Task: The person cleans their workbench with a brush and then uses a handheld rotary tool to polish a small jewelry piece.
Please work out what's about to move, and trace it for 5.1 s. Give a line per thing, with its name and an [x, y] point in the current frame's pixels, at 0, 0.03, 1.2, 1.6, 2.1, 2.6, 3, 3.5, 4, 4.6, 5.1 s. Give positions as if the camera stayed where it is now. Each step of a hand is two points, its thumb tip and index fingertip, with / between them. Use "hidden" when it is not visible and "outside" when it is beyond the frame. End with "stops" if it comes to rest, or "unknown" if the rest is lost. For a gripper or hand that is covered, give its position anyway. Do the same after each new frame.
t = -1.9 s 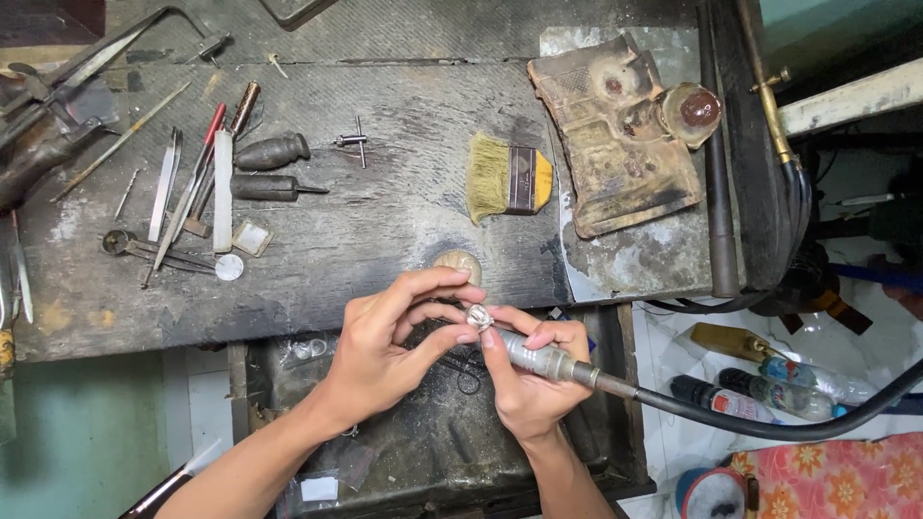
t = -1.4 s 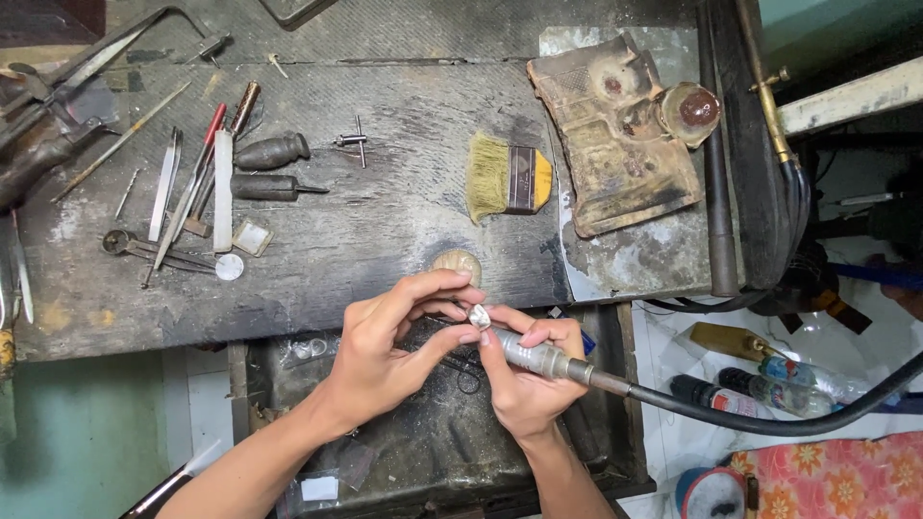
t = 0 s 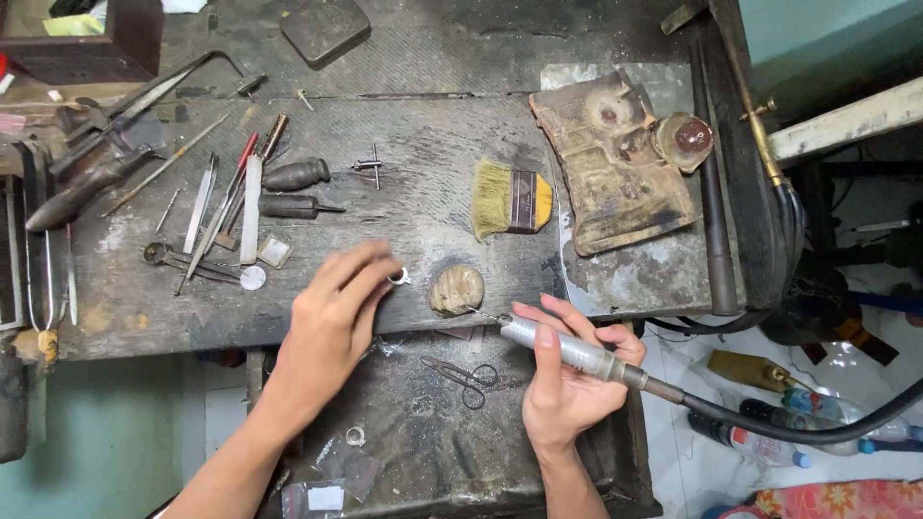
small silver ring: [398, 275] [398, 276] [398, 276] [398, 276] [398, 276] [398, 276] [398, 276] [433, 272] [464, 267] stops
silver rotary tool handpiece with black cable: [574, 352] [574, 352] [535, 340] [538, 346] [546, 343] [549, 340] [553, 335] [578, 333] [580, 321] [563, 320] [552, 318]
flat whitish sharpening stick: [251, 209] [251, 209] [389, 301] [418, 323] [320, 251] [218, 202] [225, 200] stops
left hand: [396, 292]/[400, 277] [400, 303]/[400, 292] [381, 325]/[382, 287] [416, 341]/[421, 311] [320, 274]/[315, 250] [215, 211]/[207, 194] [237, 209]/[227, 181] [433, 281]/[442, 256] [456, 270]/[470, 261] [459, 273]/[461, 271] [458, 269]/[459, 269]
right hand: [546, 328]/[593, 338] [546, 328]/[593, 338] [513, 341]/[558, 331] [516, 345]/[559, 334] [526, 343]/[568, 334] [528, 337]/[571, 330] [532, 335]/[576, 327] [574, 332]/[598, 315] [576, 320]/[605, 310] [554, 322]/[583, 313] [546, 315]/[583, 316]

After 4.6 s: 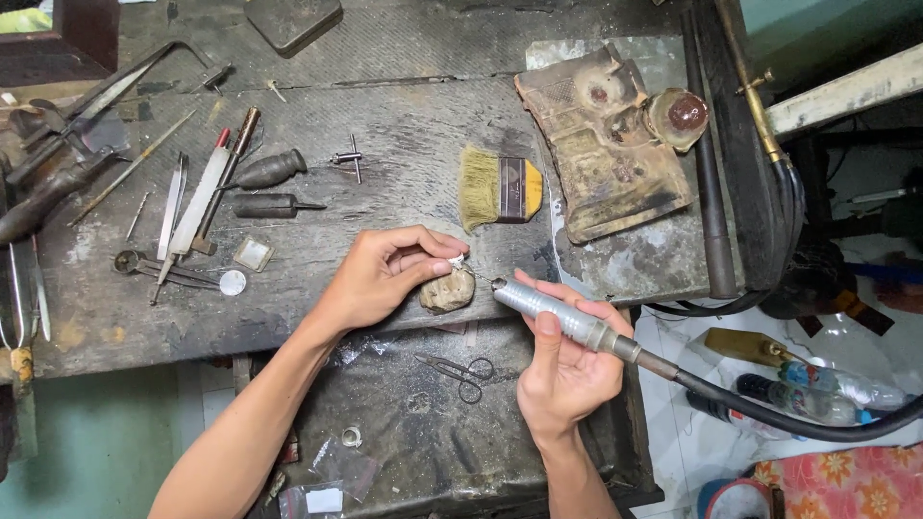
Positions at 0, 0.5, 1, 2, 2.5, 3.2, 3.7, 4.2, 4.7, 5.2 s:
silver rotary tool handpiece with black cable: [557, 314] [546, 313] [548, 314] [547, 310] [545, 308] [537, 307] [537, 308] [538, 306] [537, 307] [572, 313]
right hand: [548, 317]/[578, 306] [539, 309]/[578, 309] [532, 299]/[588, 303] [522, 291]/[570, 295] [523, 290]/[571, 295] [492, 285]/[531, 278] [493, 286]/[514, 269] [490, 287]/[512, 271] [488, 287]/[509, 273] [529, 297]/[586, 289]

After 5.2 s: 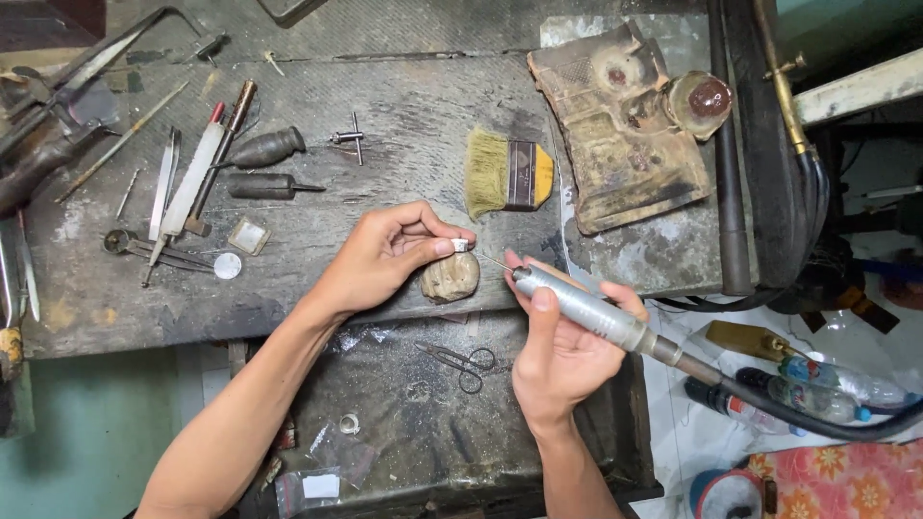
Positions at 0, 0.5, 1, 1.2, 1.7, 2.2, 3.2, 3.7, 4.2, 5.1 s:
silver rotary tool handpiece with black cable: [581, 307] [589, 295] [582, 294] [580, 295] [560, 295] [554, 291] [548, 292] [550, 295] [586, 306] [569, 297]
left hand: [453, 247]/[457, 240] [450, 243]/[446, 245] [443, 247]/[433, 235] [443, 246]/[436, 234] [450, 252]/[448, 252] [452, 251]/[447, 253] [456, 253]/[455, 254] [455, 253]/[455, 252] [447, 248]/[437, 242] [450, 252]/[456, 243]
right hand: [536, 289]/[597, 283] [577, 292]/[597, 281] [561, 293]/[594, 279] [556, 293]/[598, 278] [537, 289]/[583, 280] [532, 284]/[577, 277] [504, 277]/[536, 265] [509, 278]/[541, 267] [558, 293]/[608, 292] [550, 298]/[594, 291]

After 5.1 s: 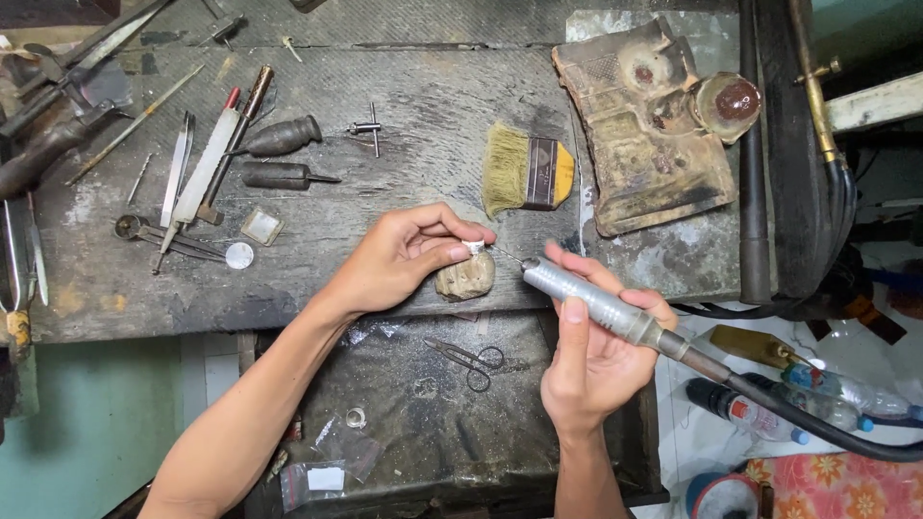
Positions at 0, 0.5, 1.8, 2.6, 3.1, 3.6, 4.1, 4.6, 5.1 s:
small silver ring: [475, 247] [477, 247] [478, 250] [479, 247] [474, 243] [464, 228] [461, 228] [474, 247] [474, 249]
silver rotary tool handpiece with black cable: [593, 303] [575, 297] [567, 295] [588, 306] [600, 313] [606, 313] [608, 312] [606, 298] [583, 304]
left hand: [468, 250]/[474, 241] [471, 252]/[464, 253] [473, 253]/[472, 255] [472, 251]/[472, 252] [468, 246]/[480, 227] [453, 228]/[464, 215] [451, 224]/[462, 218] [470, 258]/[481, 229] [465, 252]/[476, 238]
right hand: [574, 303]/[620, 298] [548, 289]/[595, 286] [523, 277]/[551, 264] [542, 284]/[571, 274] [565, 292]/[595, 281] [572, 298]/[604, 287] [577, 296]/[618, 287] [580, 291]/[635, 279] [565, 289]/[618, 291]

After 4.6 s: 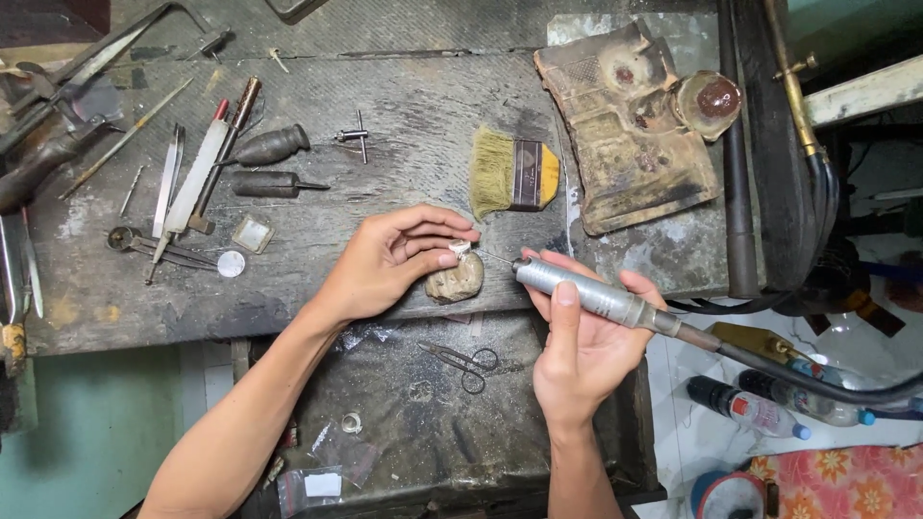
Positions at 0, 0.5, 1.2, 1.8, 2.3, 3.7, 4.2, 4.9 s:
silver rotary tool handpiece with black cable: [588, 294] [566, 301] [557, 296] [556, 296] [554, 296] stops
left hand: [457, 259]/[467, 231] [452, 253]/[463, 239] [452, 256]/[448, 254] stops
right hand: [563, 288]/[617, 274] [548, 286]/[600, 287] [540, 280]/[588, 288] [537, 280]/[585, 288] [534, 280]/[586, 285] [503, 277]/[524, 261] [499, 275]/[521, 259] [496, 272]/[520, 259]

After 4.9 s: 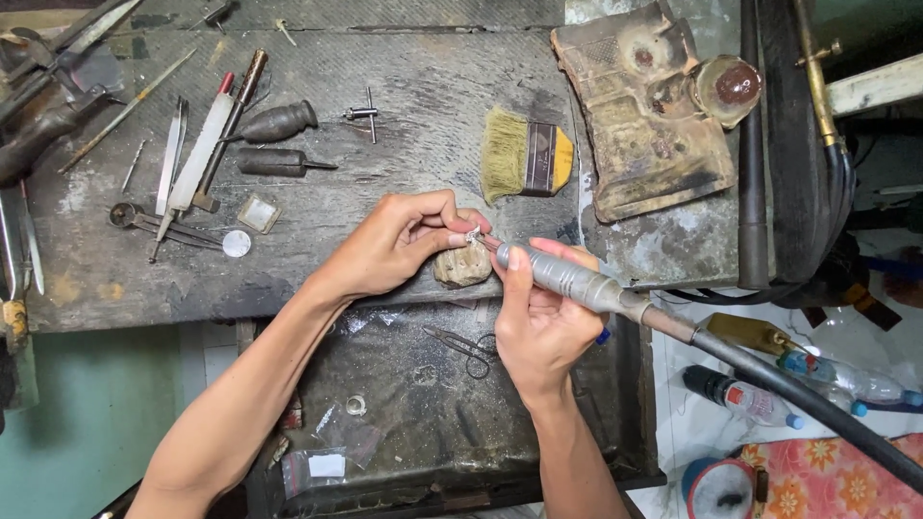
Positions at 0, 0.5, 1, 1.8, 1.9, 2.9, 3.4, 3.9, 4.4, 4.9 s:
small silver ring: [473, 235] [473, 237] [473, 237] [473, 233] [473, 235] [467, 234] [407, 232] stops
silver rotary tool handpiece with black cable: [564, 278] [564, 280] [573, 288] [564, 282] [563, 284] [625, 302] [618, 329] [593, 337] [586, 337] [528, 343]
flat whitish sharpening stick: [200, 151] [200, 151] [200, 151] [200, 151] [200, 151] [200, 151] [200, 151] [200, 151] [193, 155] [431, 304]
left hand: [465, 240]/[462, 244] [465, 240]/[463, 245] [465, 240]/[464, 242] [469, 239]/[466, 245] [470, 239]/[466, 245] [463, 241]/[471, 222] [407, 289]/[421, 271] [395, 341]/[414, 324] [191, 180]/[176, 163] [417, 341]/[425, 326]
right hand: [509, 258]/[534, 245] [507, 257]/[533, 246] [520, 263]/[542, 249] [508, 263]/[534, 246] [507, 263]/[534, 245] [578, 277]/[605, 264] [575, 312]/[601, 298] [553, 325]/[572, 310] [545, 333]/[579, 313] [488, 342]/[518, 321]

